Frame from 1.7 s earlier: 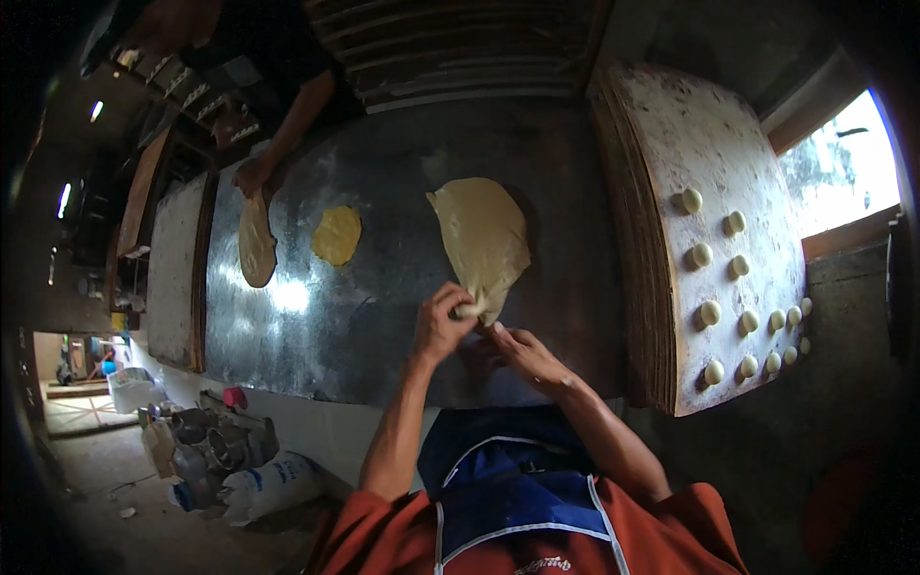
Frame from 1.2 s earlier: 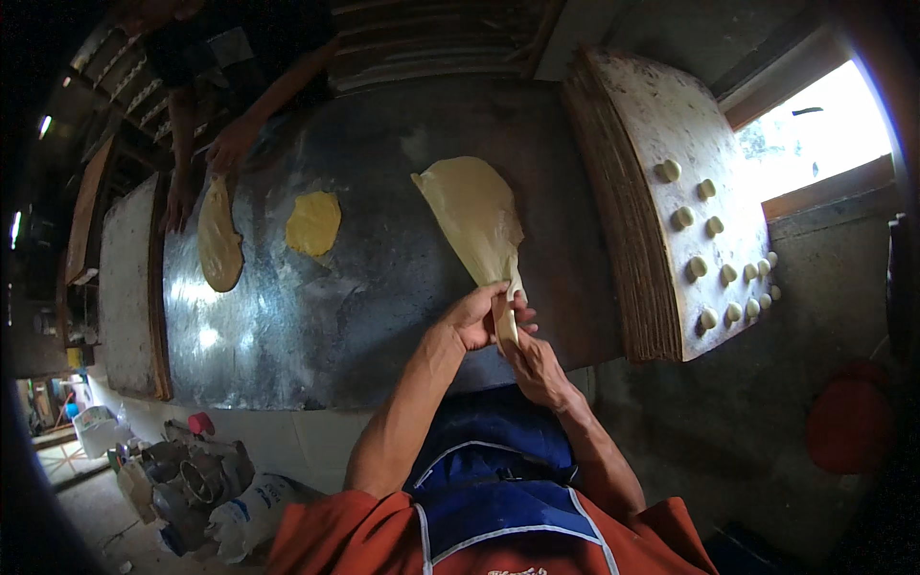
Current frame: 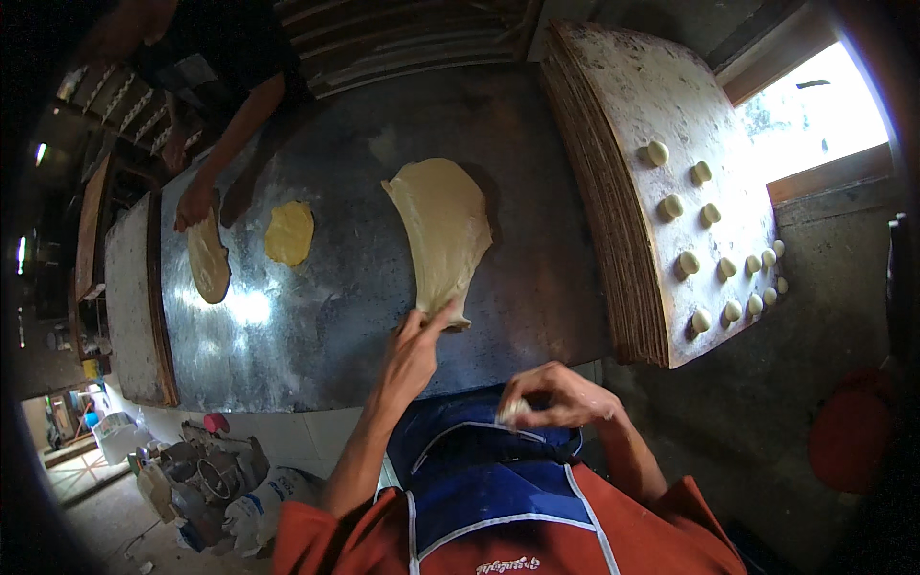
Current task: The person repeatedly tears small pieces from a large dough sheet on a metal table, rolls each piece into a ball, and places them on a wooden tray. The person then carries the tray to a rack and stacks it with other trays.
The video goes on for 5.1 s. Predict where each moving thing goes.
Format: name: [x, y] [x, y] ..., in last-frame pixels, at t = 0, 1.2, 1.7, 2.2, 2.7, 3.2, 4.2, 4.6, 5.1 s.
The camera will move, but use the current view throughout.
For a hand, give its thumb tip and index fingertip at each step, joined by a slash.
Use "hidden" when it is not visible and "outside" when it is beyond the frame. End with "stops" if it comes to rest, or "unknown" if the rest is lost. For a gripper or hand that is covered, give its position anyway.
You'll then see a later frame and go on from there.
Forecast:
large dough sheet: [441, 233] [445, 209] [445, 209] [445, 209] [445, 209] [436, 230] [455, 223] [439, 237] [439, 237]
small dough ball: hidden [371, 358] [349, 346] [694, 168] [730, 178] stops
small dough ball: [515, 413] [545, 337] [603, 307] [671, 267] [740, 220] stops
small dough ball: hidden hidden hidden hidden hidden hidden [411, 321] [475, 328] [537, 334]
left hand: [430, 338]/[451, 303] [376, 340]/[367, 340] [361, 341]/[351, 335] [676, 178]/[731, 159] [656, 170]/[681, 113] [460, 306]/[447, 298] [462, 350]/[459, 345] [393, 364]/[393, 361] [385, 346]/[367, 341]
right hand: [513, 422]/[502, 410] [531, 340]/[538, 325] [521, 313]/[528, 308] [603, 335]/[608, 303] [756, 261]/[808, 249] [514, 348]/[510, 326] [403, 327]/[399, 327] [471, 352]/[473, 340] [518, 337]/[528, 318]

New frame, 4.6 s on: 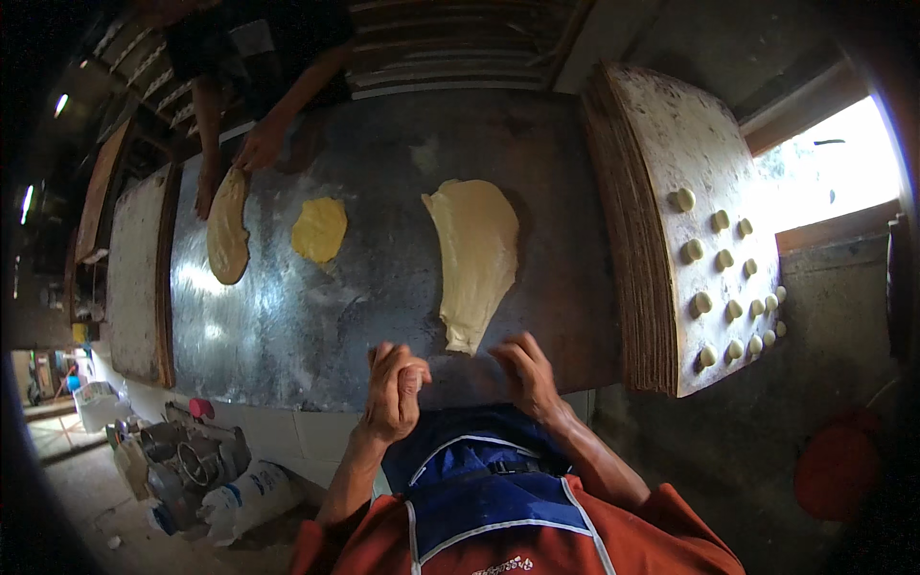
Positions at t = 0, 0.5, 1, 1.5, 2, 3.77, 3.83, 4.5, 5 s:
small dough ball: hidden [392, 359] [381, 362] [371, 366] [360, 369] [396, 369] [367, 348] [372, 360] [767, 214]
small dough ball: [494, 345] [546, 360] [557, 349] [568, 338] [561, 348] [551, 365] [563, 363] [707, 321] [808, 277]
left hand: [420, 374]/[420, 371] [402, 355]/[386, 349] [404, 318]/[390, 317] [367, 340]/[356, 340] [370, 380]/[372, 358] [404, 349]/[389, 344] [391, 339]/[373, 335] [370, 371]/[384, 357] [764, 217]/[790, 200]
right hand: [491, 368]/[493, 357] [532, 359]/[542, 341] [519, 324]/[532, 317] [551, 326]/[559, 321] [562, 367]/[573, 334] [533, 336]/[544, 328] [538, 329]/[550, 322] [549, 344]/[554, 336] [821, 276]/[859, 304]

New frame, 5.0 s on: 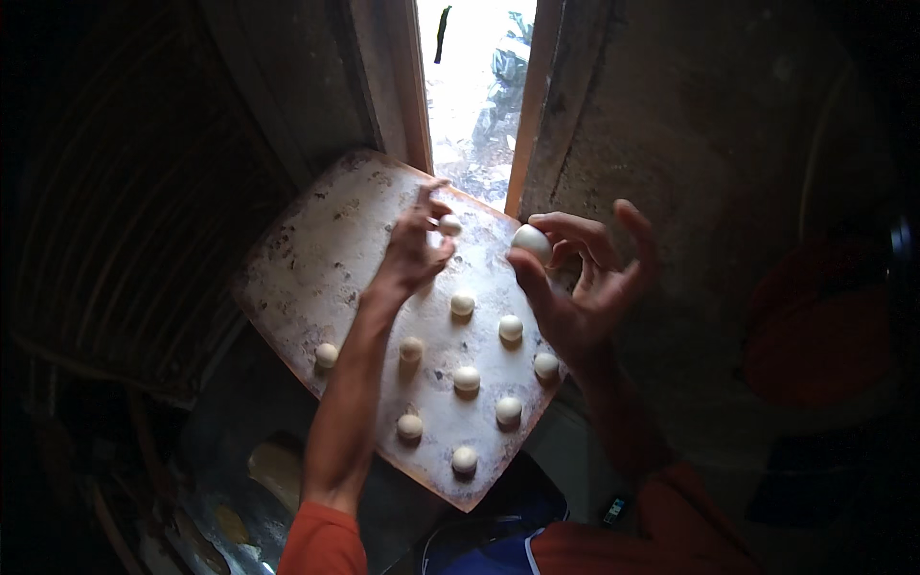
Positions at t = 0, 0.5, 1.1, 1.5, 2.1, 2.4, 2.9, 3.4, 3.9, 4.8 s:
large dough sheet: [276, 471] [276, 471] [296, 478] [300, 474] [292, 487] stops
small dough ball: [450, 226] [472, 236] stops
small dough ball: [530, 244] [506, 264] stops
small dough ball: hidden hidden hidden hidden [357, 560] outside [315, 556] [315, 560] [315, 565] hidden
small dough ball: hidden hidden hidden hidden [312, 552] [357, 523] [432, 465] [423, 476] [413, 487] hidden
left hand: [446, 237]/[449, 185] [273, 500]/[246, 481] [343, 545]/[330, 537] [343, 507]/[357, 513] [358, 561]/[363, 567] outside [320, 541]/[308, 546] [322, 533]/[314, 538] [324, 562]/[304, 551] [310, 524]/[303, 531]
right hand: [500, 265]/[614, 198] [515, 452]/[564, 379] [328, 523]/[330, 536] [368, 546]/[377, 544] [296, 561]/[298, 558] [377, 528]/[379, 521] [407, 483]/[409, 471] [389, 502]/[385, 487] [396, 508]/[384, 486] [366, 488]/[363, 482]

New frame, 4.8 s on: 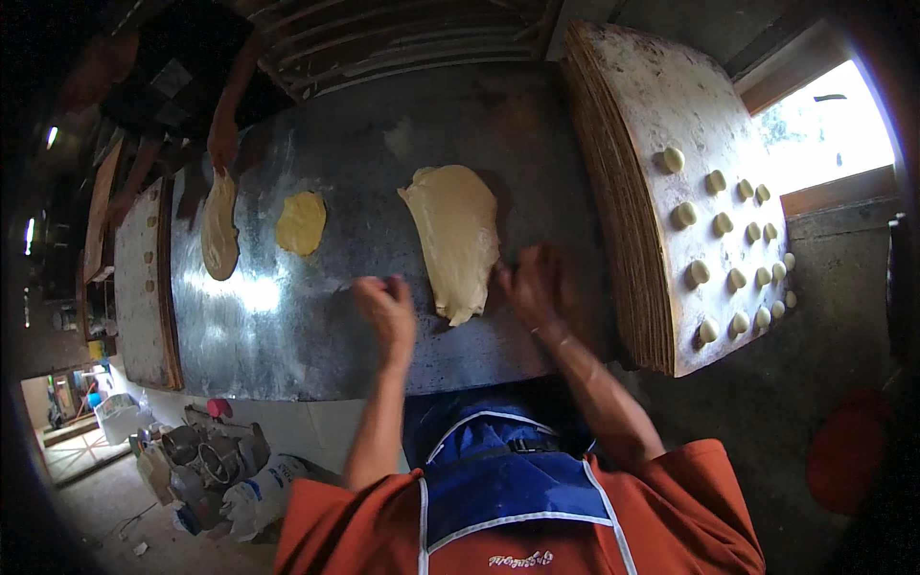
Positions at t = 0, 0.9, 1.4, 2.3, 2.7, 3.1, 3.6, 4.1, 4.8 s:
small dough ball: hidden hidden [550, 232] [768, 190] stops
small dough ball: hidden hidden hidden hidden hidden hidden [407, 339] [476, 346] hidden
left hand: [399, 288]/[385, 292] [369, 322]/[362, 318] [533, 259]/[572, 242] [453, 268]/[436, 258] [473, 345]/[471, 327] [484, 318]/[490, 330] [477, 371]/[471, 371] [443, 364]/[448, 341] [420, 314]/[399, 312]
right hand: [509, 291]/[518, 282] [533, 302]/[541, 298] [535, 354]/[530, 332] [668, 374]/[685, 298] [475, 322]/[464, 340] [484, 371]/[490, 367] [399, 350]/[384, 314] [479, 355]/[478, 337] [485, 312]/[503, 297]

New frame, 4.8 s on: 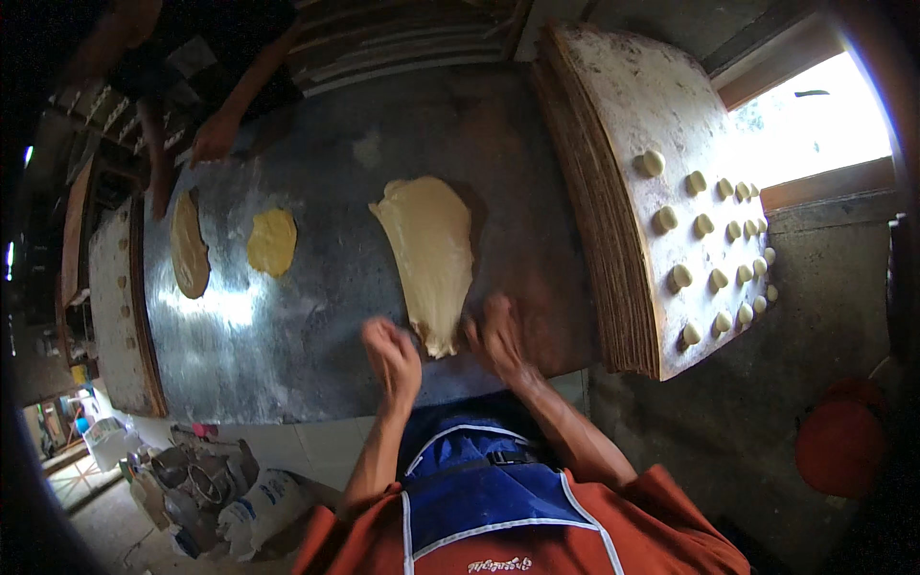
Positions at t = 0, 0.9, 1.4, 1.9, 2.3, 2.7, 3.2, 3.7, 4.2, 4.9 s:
small dough ball: hidden hidden [342, 361] [635, 56] [613, 72] stops
small dough ball: hidden hidden [534, 336] [732, 143] [635, 122] stops
small dough ball: hidden hidden hidden hidden hidden hidden hidden hidden [404, 363] [354, 366]
small dough ball: hidden hidden hidden hidden hidden hidden hidden [400, 338] [474, 372] [533, 357]
left hand: [403, 325]/[382, 324] [346, 318]/[337, 318] [345, 366]/[343, 351] [624, 71]/[650, 17] [454, 167]/[432, 112] [433, 338]/[424, 297] [447, 324]/[467, 341] [449, 353]/[451, 341] [402, 368]/[415, 354] [365, 356]/[348, 348]
right hand: [470, 321]/[489, 305] [523, 296]/[530, 286] [526, 339]/[526, 325] [732, 164]/[804, 125] [675, 217]/[738, 139] [508, 361]/[496, 348] [455, 351]/[453, 343] [394, 355]/[374, 325] [474, 382]/[462, 347] [528, 364]/[533, 340]

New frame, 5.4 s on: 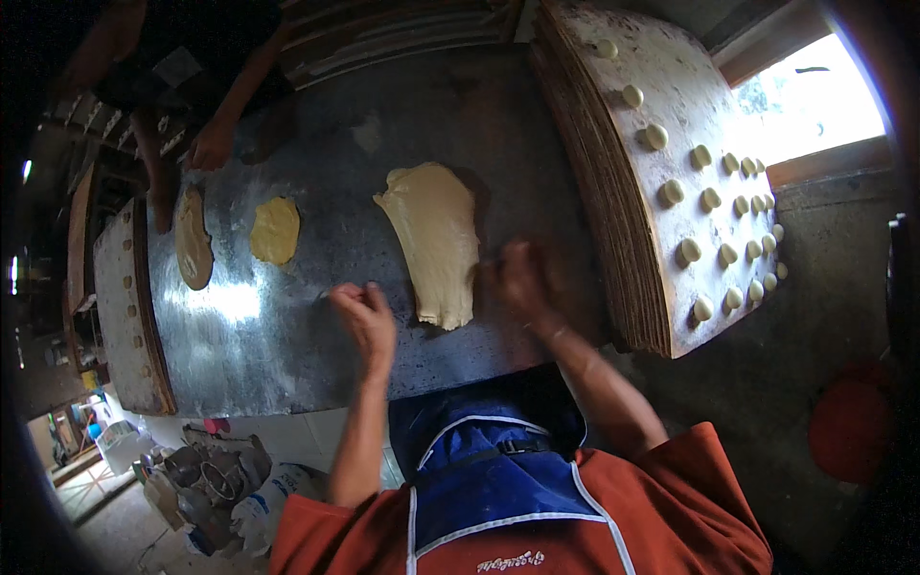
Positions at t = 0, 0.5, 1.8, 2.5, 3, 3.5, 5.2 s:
small dough ball: [367, 353] [375, 351] [654, 64] stops
small dough ball: [541, 331] [542, 323] [744, 70] [672, 108] stops
left hand: [379, 305]/[367, 304] [382, 333]/[372, 335] [644, 65]/[665, 25] [425, 342]/[443, 347] [434, 340]/[460, 356] [462, 351]/[463, 333] [383, 341]/[368, 339]
right hand: [496, 285]/[509, 275] [517, 322]/[525, 306] [723, 75]/[789, 62] [461, 329]/[454, 297] [458, 340]/[462, 356] [408, 356]/[399, 342] [517, 314]/[512, 310]

